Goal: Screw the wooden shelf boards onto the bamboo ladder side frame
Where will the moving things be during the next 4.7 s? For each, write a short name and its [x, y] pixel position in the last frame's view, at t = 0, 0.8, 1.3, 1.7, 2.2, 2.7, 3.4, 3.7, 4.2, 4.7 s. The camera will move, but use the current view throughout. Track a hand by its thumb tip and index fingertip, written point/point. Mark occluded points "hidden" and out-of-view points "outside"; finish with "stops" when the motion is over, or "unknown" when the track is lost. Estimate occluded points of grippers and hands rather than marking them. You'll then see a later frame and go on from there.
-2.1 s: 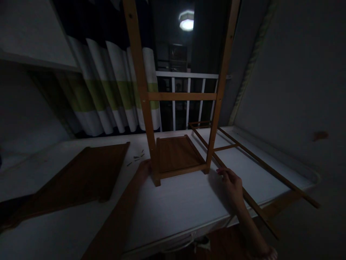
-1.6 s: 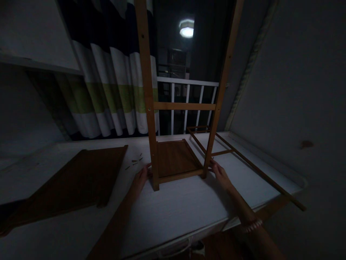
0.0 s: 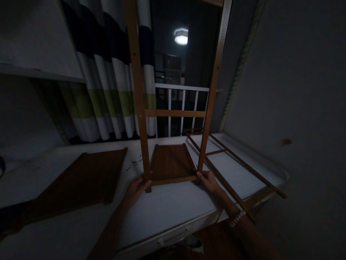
bamboo ladder frame with attached shelf board: [172, 162] [172, 169] [166, 177] [163, 178] [169, 175] [169, 176] [168, 179] [171, 182] [159, 180] [160, 179]
left hand: [151, 182]/[153, 174] [143, 178]/[144, 171] [134, 174]/[133, 165] [132, 199]/[134, 181] [162, 180]/[162, 170] [163, 172]/[161, 180] [160, 174]/[157, 186] [153, 177]/[150, 189] [129, 168]/[127, 179] [127, 207]/[101, 195]
right hand: [198, 174]/[195, 177] [200, 191]/[194, 195] [185, 206]/[177, 201] [173, 211]/[166, 208] [171, 214]/[162, 216] [197, 189]/[190, 174] [191, 189]/[184, 180] [193, 194]/[185, 187] [181, 196]/[175, 189] [197, 191]/[189, 184]

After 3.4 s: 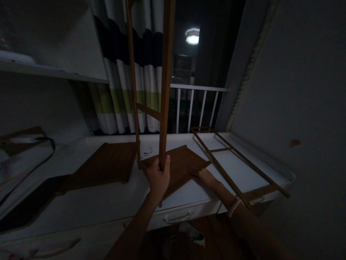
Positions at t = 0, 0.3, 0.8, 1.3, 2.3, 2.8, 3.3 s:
bamboo ladder frame with attached shelf board: [174, 168] [176, 171] [166, 169] stops
small metal hex key: hidden hidden hidden [197, 170] [192, 188] stops
left hand: [168, 158]/[165, 168] [162, 160]/[159, 169] [143, 152]/[141, 160] [142, 177]/[126, 164] [190, 192]/[194, 195] [187, 189]/[190, 190] [186, 190]/[191, 192]
right hand: [194, 179]/[188, 170] [195, 183]/[188, 176] [184, 183]/[180, 177] [199, 180]/[193, 173] [195, 189]/[194, 188] [220, 169]/[220, 167] unknown

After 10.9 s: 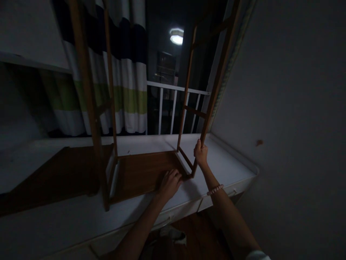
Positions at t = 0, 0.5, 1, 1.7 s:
left hand: [182, 181]/[183, 178] [189, 177]/[191, 178] [186, 177]/[191, 173] [188, 177]/[192, 176]

